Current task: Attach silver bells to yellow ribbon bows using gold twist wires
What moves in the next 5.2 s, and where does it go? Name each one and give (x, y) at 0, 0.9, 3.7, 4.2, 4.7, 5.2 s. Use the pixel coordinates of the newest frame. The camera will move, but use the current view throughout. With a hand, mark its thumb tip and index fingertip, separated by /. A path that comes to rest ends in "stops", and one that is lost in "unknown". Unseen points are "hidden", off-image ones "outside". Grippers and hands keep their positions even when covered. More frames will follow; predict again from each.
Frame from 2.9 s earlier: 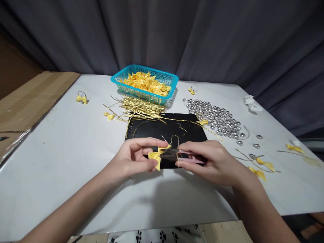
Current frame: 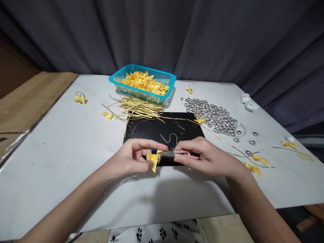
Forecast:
yellow ribbon bow with silver bell: (154, 159) (130, 134) (118, 129) stops
pink thread snips: (178, 154) (187, 124) (199, 131) stops
left hand: (156, 170)/(167, 152) (138, 132)/(135, 127) unknown
right hand: (176, 160)/(181, 164) (186, 126)/(192, 131) unknown

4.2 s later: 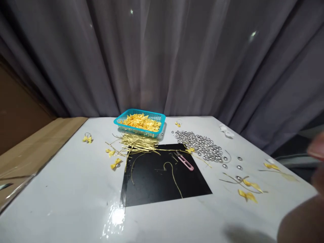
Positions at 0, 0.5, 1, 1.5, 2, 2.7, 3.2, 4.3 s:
yellow ribbon bow with silver bell: (116, 164) (116, 164) (117, 163) (141, 161) (153, 167) (153, 174) (142, 155) (141, 156)
thin gold cord: (173, 175) (173, 175) (173, 175) (173, 175) (173, 175) (173, 175) hidden (168, 166)

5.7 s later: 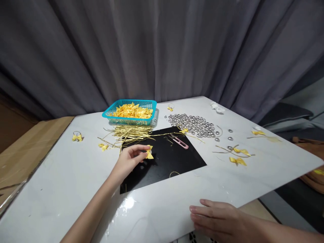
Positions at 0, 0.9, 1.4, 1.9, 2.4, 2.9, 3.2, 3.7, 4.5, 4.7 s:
yellow ribbon bow with silver bell: (149, 153) (153, 165) (148, 164) (151, 161) stops
gold twist wire: hidden (131, 147) (133, 147) (134, 146) (158, 166) (159, 154) (166, 156) (159, 152) (147, 149) (115, 140)
left hand: (150, 153)/(150, 148) (152, 170)/(156, 157) (138, 157)/(138, 153) (130, 152)/(129, 156) (160, 156)/(162, 158) (164, 170)/(171, 163) (164, 169)/(171, 169) (150, 151)/(149, 156) (138, 142)/(139, 146) (118, 139)/(115, 143)
right hand: (212, 235)/(194, 228) (160, 146)/(158, 146) (150, 161)/(155, 162) (155, 151)/(157, 153) (156, 149)/(153, 149) (160, 148)/(158, 146) (163, 143)/(161, 146) (166, 137)/(165, 140) (157, 143)/(155, 146) (148, 138)/(148, 136)

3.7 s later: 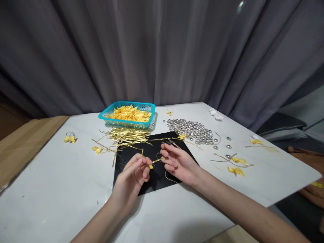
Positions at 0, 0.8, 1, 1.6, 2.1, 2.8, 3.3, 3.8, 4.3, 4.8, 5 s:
gold twist wire: (155, 161) (143, 155) (109, 145) hidden hidden hidden hidden hidden hidden hidden hidden
gold twist wire: hidden hidden (145, 140) (139, 133) (138, 155) (143, 160) (147, 161) stops
left hand: (145, 159)/(144, 164) (133, 148)/(134, 152) (113, 143)/(109, 147) (108, 139)/(104, 134) (131, 146)/(139, 144) (130, 151)/(127, 160) (146, 158)/(146, 170) stops
right hand: (163, 144)/(162, 147) (153, 149)/(152, 152) (144, 143)/(145, 140) (143, 131)/(143, 133) (143, 156)/(140, 157) (149, 150)/(146, 146) (147, 157)/(154, 151) (145, 163)/(154, 154) (142, 163)/(152, 157) (145, 158)/(149, 163) (147, 162)/(151, 164)

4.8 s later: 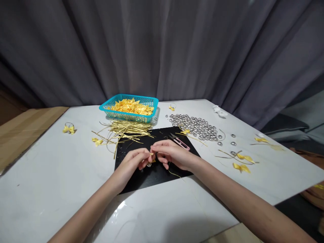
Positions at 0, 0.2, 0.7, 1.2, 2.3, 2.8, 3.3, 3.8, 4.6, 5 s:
yellow ribbon bow with silver bell: (151, 161) (151, 161) (151, 161) (151, 161) (151, 161) (151, 161) (150, 165) (150, 152) (147, 155) (147, 155)
gold twist wire: (151, 153) (151, 154) (151, 153) (151, 155) (152, 154) (151, 153) (156, 166) (152, 152) (149, 152) (149, 152)
left hand: (151, 152)/(149, 163) (150, 152)/(150, 162) (151, 152)/(149, 163) (153, 153)/(152, 163) (154, 153)/(152, 162) (153, 151)/(152, 159) (150, 164)/(148, 164) (151, 153)/(151, 153) stops
right hand: (149, 149)/(152, 155) (151, 153)/(155, 156) (152, 152)/(155, 155) (150, 155)/(155, 157) (151, 152)/(152, 154) (150, 151)/(153, 155) (158, 172)/(162, 173) (155, 152)/(154, 154) (151, 152)/(152, 154) (151, 152)/(151, 154)

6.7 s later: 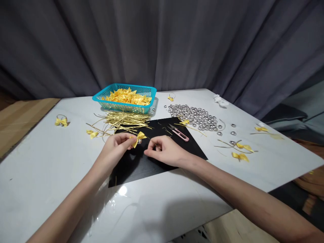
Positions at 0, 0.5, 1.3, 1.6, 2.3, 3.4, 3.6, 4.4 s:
yellow ribbon bow with silver bell: (139, 138) (137, 137) (144, 145) stops
gold twist wire: (144, 152) (150, 128) (154, 134) (143, 143) (147, 139) (142, 140) (145, 138) (153, 135)
left hand: (141, 138)/(137, 142) (139, 137)/(136, 140) (146, 135)/(147, 145) (140, 136)/(146, 140) (133, 134)/(132, 140) (133, 130)/(127, 143) (135, 132)/(129, 145) (138, 136)/(136, 149)
right hand: (144, 152)/(150, 154) (159, 125)/(159, 126) (155, 126)/(152, 128) (145, 148)/(144, 147) (156, 128)/(154, 133) (144, 139)/(142, 155) (151, 132)/(146, 131) (156, 127)/(147, 127)

